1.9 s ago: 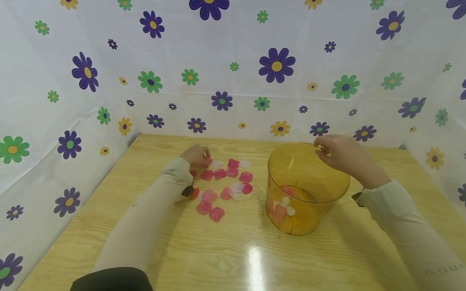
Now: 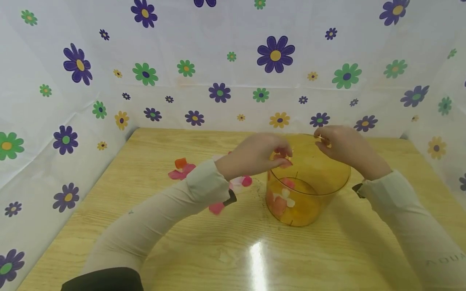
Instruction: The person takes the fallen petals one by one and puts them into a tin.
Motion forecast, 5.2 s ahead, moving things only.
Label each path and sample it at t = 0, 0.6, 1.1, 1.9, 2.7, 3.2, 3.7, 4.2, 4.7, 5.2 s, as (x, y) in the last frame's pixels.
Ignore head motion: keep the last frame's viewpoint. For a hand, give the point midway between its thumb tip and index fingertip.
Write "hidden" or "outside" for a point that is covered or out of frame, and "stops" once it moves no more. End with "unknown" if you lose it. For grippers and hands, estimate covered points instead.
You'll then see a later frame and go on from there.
deep pink petal: (282, 160) (308, 194) stops
pink petal: (189, 168) (189, 168) (189, 168) (189, 168) (188, 165) (184, 157) (198, 151) (247, 151) (284, 160) (280, 201)
left hand: (278, 159) (266, 153) (206, 146) (186, 163) (186, 165) (182, 161) (197, 155) (244, 157) (278, 158) (273, 156)

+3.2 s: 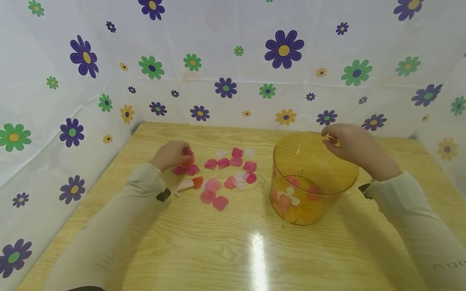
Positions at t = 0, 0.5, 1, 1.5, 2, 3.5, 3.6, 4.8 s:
pink petal: (189, 153) (203, 146) (254, 147) (291, 157) (286, 198) hidden hidden hidden
left hand: (186, 156) (202, 151) (250, 153) (285, 155) (280, 152) (192, 166) stops

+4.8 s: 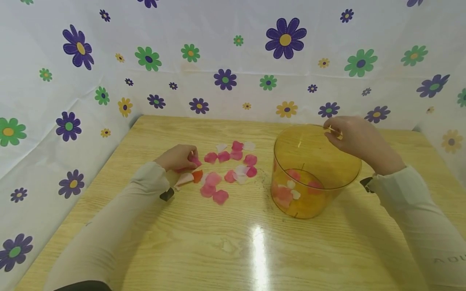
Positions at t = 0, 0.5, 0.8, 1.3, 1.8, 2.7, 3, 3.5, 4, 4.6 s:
magenta petal: (194, 161) (192, 152) (205, 139) (268, 135) (287, 162) hidden hidden hidden hidden hidden
left hand: (192, 162) (191, 157) (204, 145) (263, 142) (285, 151) (223, 163) (212, 171) (211, 176) (209, 177) (207, 179)

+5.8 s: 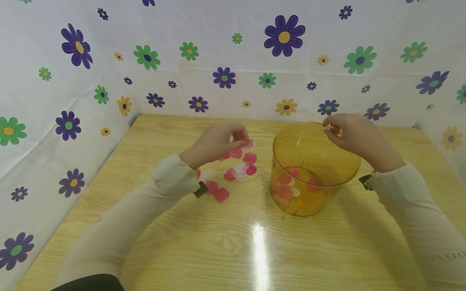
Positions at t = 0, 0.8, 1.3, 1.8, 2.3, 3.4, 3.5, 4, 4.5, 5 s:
light pink petal: (245, 144) (277, 174) (299, 196) stops
pink petal: (211, 187) (211, 187) (211, 187) (211, 187) (210, 186) (213, 177) (216, 172) (244, 159) (289, 137) (290, 185)
left hand: (239, 146) (281, 143) (260, 143) (215, 176) (208, 185) (211, 175) (215, 173) (242, 159) (283, 140) (295, 148)

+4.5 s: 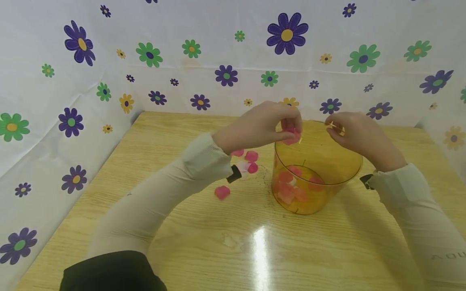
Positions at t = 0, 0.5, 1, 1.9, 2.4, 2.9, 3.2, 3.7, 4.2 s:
pink petal: (291, 136) (292, 184) hidden hidden hidden hidden hidden hidden hidden
rose pink petal: (222, 192) (222, 192) (222, 192) (224, 190) (226, 188) (238, 149) (268, 125) (298, 148) (295, 170)
left hand: (285, 138) (297, 146) (259, 143) (222, 189) (221, 191) (235, 156) (264, 133) (295, 136) (279, 134)

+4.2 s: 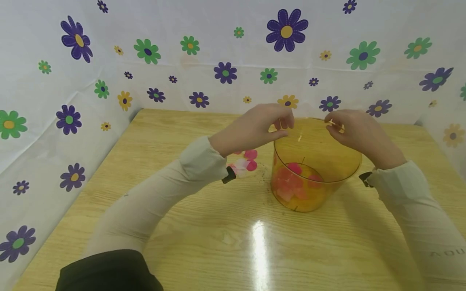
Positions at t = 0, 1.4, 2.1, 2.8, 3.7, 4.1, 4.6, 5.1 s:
white petal: hidden (240, 170) (237, 144) (291, 146) (287, 180) stops
pale pinkish white petal: (242, 164) (242, 164) (242, 164) (242, 164) (242, 164) (242, 164) (242, 164) (242, 146)
left hand: (278, 132) (234, 170) (233, 149) (279, 140) (238, 159) (236, 161) (235, 164) (235, 147)

